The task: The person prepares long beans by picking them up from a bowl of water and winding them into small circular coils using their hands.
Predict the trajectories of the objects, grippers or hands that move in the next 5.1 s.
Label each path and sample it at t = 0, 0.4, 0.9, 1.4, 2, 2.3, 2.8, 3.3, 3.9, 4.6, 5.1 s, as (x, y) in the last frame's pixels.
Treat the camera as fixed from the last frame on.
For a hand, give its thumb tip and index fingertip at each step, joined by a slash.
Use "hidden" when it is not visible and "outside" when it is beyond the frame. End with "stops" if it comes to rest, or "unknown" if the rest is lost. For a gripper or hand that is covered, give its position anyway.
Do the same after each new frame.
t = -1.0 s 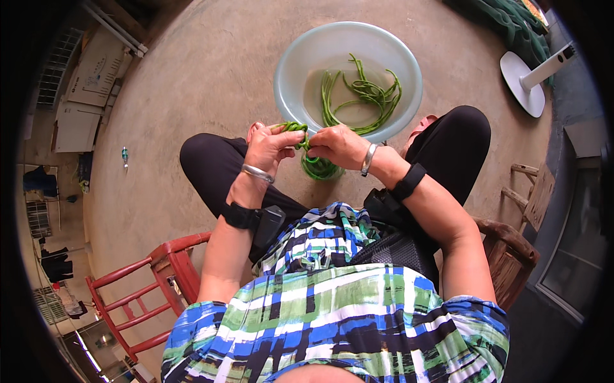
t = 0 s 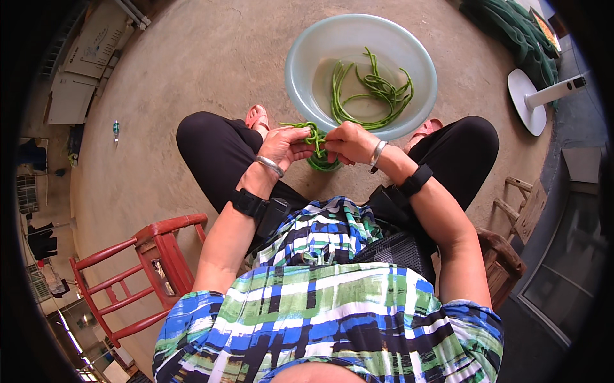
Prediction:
coiled bundle of green long beans: (311, 134) (308, 134) (307, 131) (304, 134) (305, 135) (307, 137) (302, 133) (300, 133) (297, 136) (283, 134) (286, 130)
left hand: (305, 128)/(310, 129) (297, 131)/(303, 130) (299, 129)/(305, 129) (303, 136)/(307, 134) (314, 143)/(310, 141) (312, 145)/(309, 140) (307, 138)/(299, 132) (304, 141)/(300, 135) (308, 142)/(302, 135) (298, 135)/(293, 130) (298, 130)/(292, 126)
right hand: (326, 148)/(331, 156) (325, 146)/(328, 139) (323, 143)/(325, 136) (320, 137)/(320, 130) (320, 139)/(321, 137) (327, 142)/(332, 140) (316, 142)/(321, 139) (322, 143)/(324, 143) (338, 131)/(334, 127) (319, 141)/(319, 139) (323, 135)/(323, 139)

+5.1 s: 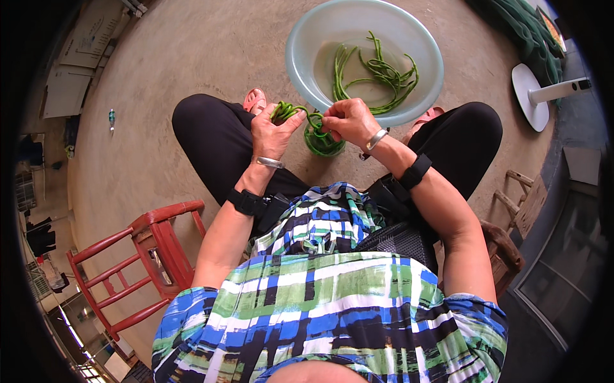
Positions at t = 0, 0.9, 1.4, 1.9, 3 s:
coiled bundle of green long beans: (287, 113) (298, 113) (303, 123) (300, 119) (307, 121)
left hand: (299, 113)/(292, 109) (315, 115)/(311, 113) (314, 134)/(310, 127) (307, 128)/(298, 121) (317, 126)/(311, 125)

